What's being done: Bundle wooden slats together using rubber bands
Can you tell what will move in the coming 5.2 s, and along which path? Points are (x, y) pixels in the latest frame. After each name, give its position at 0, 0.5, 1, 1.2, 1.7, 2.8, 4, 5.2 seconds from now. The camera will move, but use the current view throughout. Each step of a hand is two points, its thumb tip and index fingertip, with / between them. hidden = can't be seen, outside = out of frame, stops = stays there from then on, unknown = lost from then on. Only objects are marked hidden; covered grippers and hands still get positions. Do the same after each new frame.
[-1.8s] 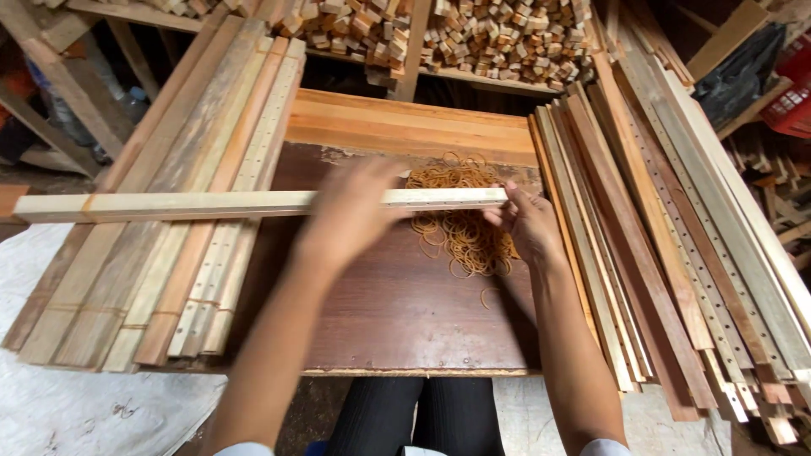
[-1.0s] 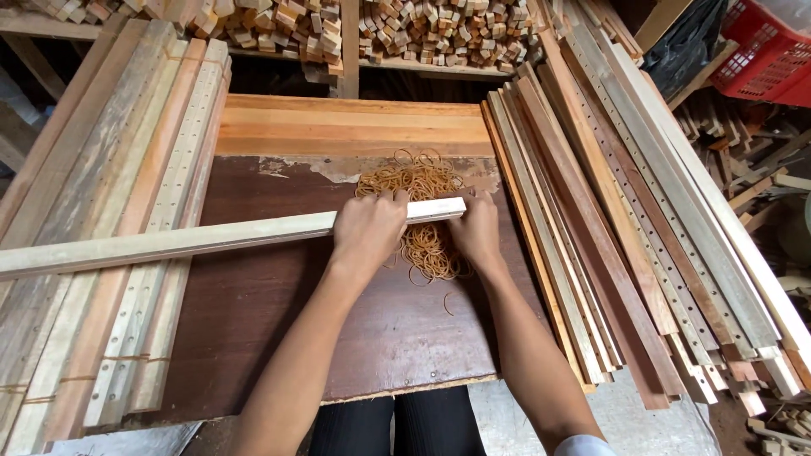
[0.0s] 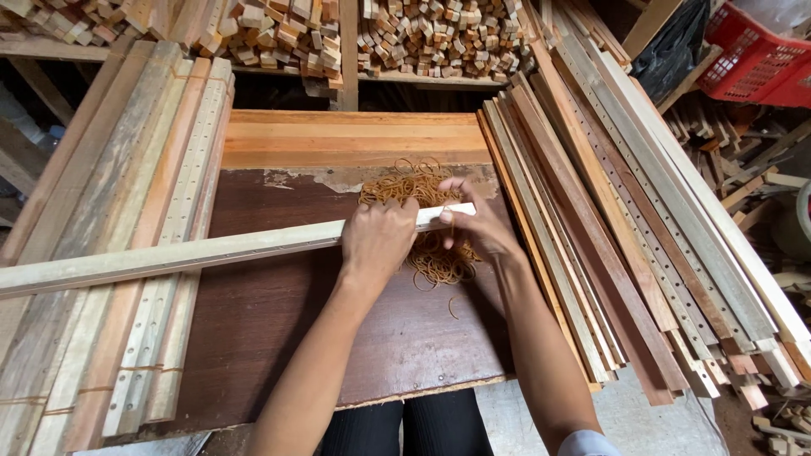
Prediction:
pale wooden slat bundle: (215, 251) (215, 248) (199, 227) (212, 208) (312, 133) (134, 249) (195, 139) (195, 139)
rubber band: (447, 209) (457, 242) (454, 244) (463, 262) hidden (161, 386) hidden hidden
left hand: (403, 220)/(401, 222) (398, 205)/(406, 213) (405, 238)/(413, 237) (418, 243)/(434, 235) (454, 289)/(399, 213) (152, 353)/(159, 293) (98, 346)/(105, 311) (536, 311)/(516, 283)
right hand: (441, 216)/(440, 184) (484, 282)/(481, 291) (478, 235)/(459, 232) (470, 248)/(456, 238) (454, 272)/(439, 274) (154, 386)/(184, 294) (139, 362)/(153, 288) (547, 338)/(557, 311)

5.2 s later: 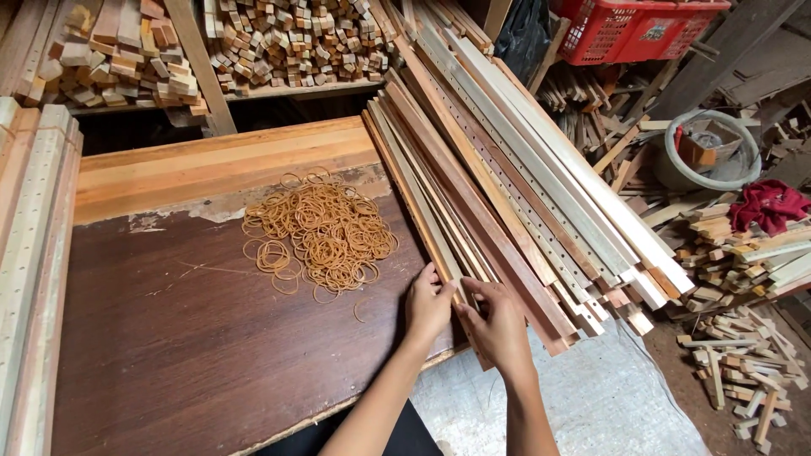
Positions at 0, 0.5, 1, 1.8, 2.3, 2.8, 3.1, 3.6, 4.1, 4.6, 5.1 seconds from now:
orange wooden slat: (416, 222) (407, 240) (398, 236) (401, 234) (402, 235) (403, 233) (402, 234) (394, 235) (393, 247) (363, 295) (176, 312)
reddish drilled wooden slat: hidden hidden hidden hidden (445, 205) (447, 208) (449, 209) (402, 223) (396, 242) (366, 287) (181, 291)
grey-brown wooden slat: (428, 222) (420, 220) (423, 219) (428, 245) stops
light pink wooden slat: hidden hidden (472, 171) (465, 176) (425, 206) (425, 227) stops
left hand: (452, 286)/(431, 265) (422, 288)/(411, 268) (426, 294)/(406, 269) (432, 302)/(407, 271) (435, 303)/(411, 270) (430, 303)/(405, 271) (434, 304)/(410, 270) (428, 285)/(412, 269) (425, 298)/(399, 279) (353, 388)/(361, 336) (53, 392)/(48, 364)
right hand: (457, 309)/(462, 280) (450, 305)/(453, 274) (450, 305)/(453, 280) (506, 269)/(511, 254) (454, 293)/(468, 279) (491, 285)/(493, 273) (499, 291)/(491, 265) (447, 300)/(429, 269) (418, 300)/(410, 274) (360, 264)/(350, 249) (377, 203)/(370, 204)

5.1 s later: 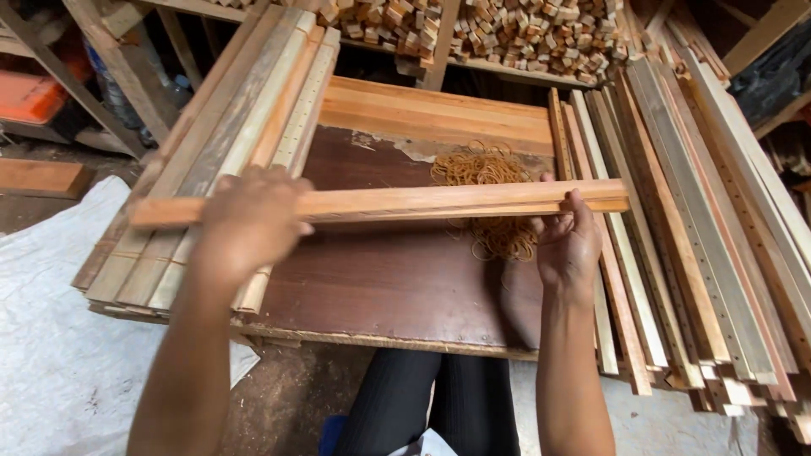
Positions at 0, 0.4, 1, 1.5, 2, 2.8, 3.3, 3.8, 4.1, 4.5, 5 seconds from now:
orange wooden slat: (387, 213) (310, 194) (295, 196) (303, 195) (313, 197) stops
reddish drilled wooden slat: (387, 200) (310, 183) (293, 190) (300, 189) (310, 192) stops
rubber band: hidden hidden hidden hidden hidden hidden hidden hidden hidden (532, 195) (512, 199)
left hand: (300, 231)/(301, 211) (225, 197)/(238, 179) (481, 200)/(464, 182) (481, 204)/(468, 188) (480, 204)/(468, 184) (456, 192)/(454, 190) (457, 194)/(457, 195) (457, 195)/(458, 192) (459, 194)/(459, 192) (461, 198)/(460, 196) (468, 200)/(468, 201)
right hand: (574, 190)/(564, 190) (521, 172)/(527, 170) (536, 173)/(512, 168) (525, 179)/(513, 173) (522, 177)/(514, 169) (524, 179)/(515, 170) (492, 216)/(502, 215) (493, 204)/(498, 193) (487, 211)/(498, 201) (534, 191)/(528, 173) (509, 204)/(514, 181)

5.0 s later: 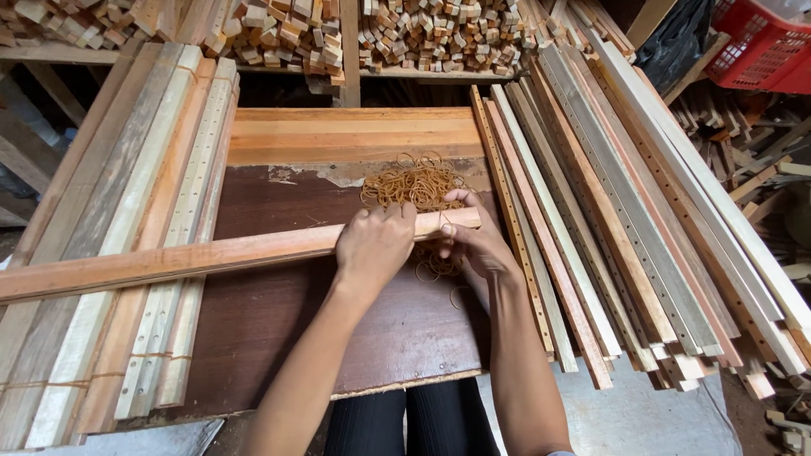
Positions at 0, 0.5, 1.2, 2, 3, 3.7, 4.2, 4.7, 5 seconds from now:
orange wooden slat: (226, 262) (239, 253) (217, 182) (353, 147) (380, 156) (417, 236) (204, 250) (194, 251) (198, 257)
reddish drilled wooden slat: (226, 253) (238, 243) (216, 173) (355, 141) (382, 153) (416, 228) (201, 242) (192, 243) (197, 247)
rubber band: (444, 219) (464, 227) (462, 252) (446, 296) hidden hidden hidden outside outside
left hand: (399, 228)/(400, 229) (407, 200)/(409, 202) (418, 231)/(420, 233) (437, 245)/(425, 225) (427, 250)/(422, 253) (325, 284)/(326, 255) (45, 281)/(103, 240) (338, 255)/(325, 216) (413, 260)/(397, 235)
right hand: (440, 228)/(444, 199) (489, 274)/(496, 264) (469, 242)/(451, 250) (448, 285)/(433, 292) (417, 326)/(412, 330) (583, 160)/(564, 161) (454, 205)/(448, 205) (437, 215)/(439, 222) (451, 216)/(438, 226)

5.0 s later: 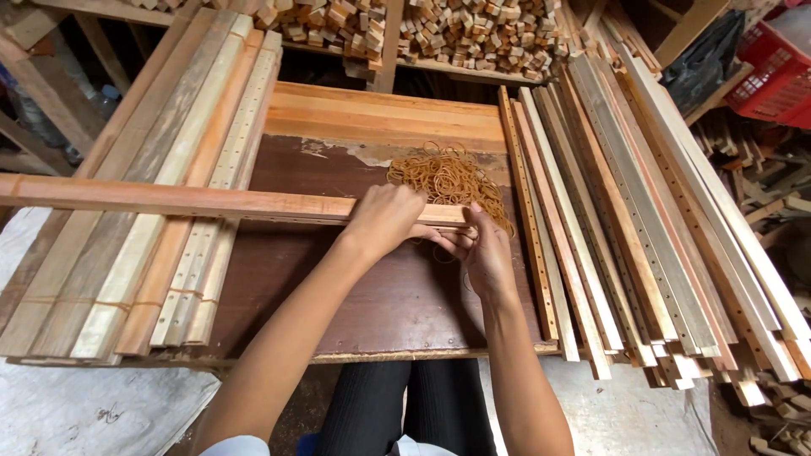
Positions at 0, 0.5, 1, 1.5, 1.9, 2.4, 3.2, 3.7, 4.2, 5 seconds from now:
orange wooden slat: (228, 210) (231, 212) (239, 214) (239, 213) (239, 213) (240, 213) (250, 225) (264, 131) (361, 141) (275, 189)
reddish drilled wooden slat: (228, 201) (232, 203) (239, 206) (240, 205) (240, 204) (240, 204) (250, 217) (264, 122) (364, 136) (275, 189)
rubber band: hidden hidden hidden hidden (492, 218) (468, 219) (484, 221) (464, 253) (437, 279) (279, 343)
left hand: (427, 240)/(415, 214) (427, 250)/(410, 221) (415, 226)/(409, 222) (414, 224)/(411, 221) (413, 227)/(410, 222) (418, 223)/(418, 220) (436, 200)/(434, 205) (430, 221)/(424, 229) (440, 261)/(389, 217) (287, 326)/(274, 258)
right hand: (471, 199)/(456, 209) (467, 213)/(457, 211) (478, 214)/(478, 213) (469, 220)/(467, 214) (504, 212)/(500, 195) (461, 237)/(470, 202) (532, 230)/(497, 211) (467, 253)/(453, 240) (441, 275)/(436, 256) (276, 339)/(292, 252)

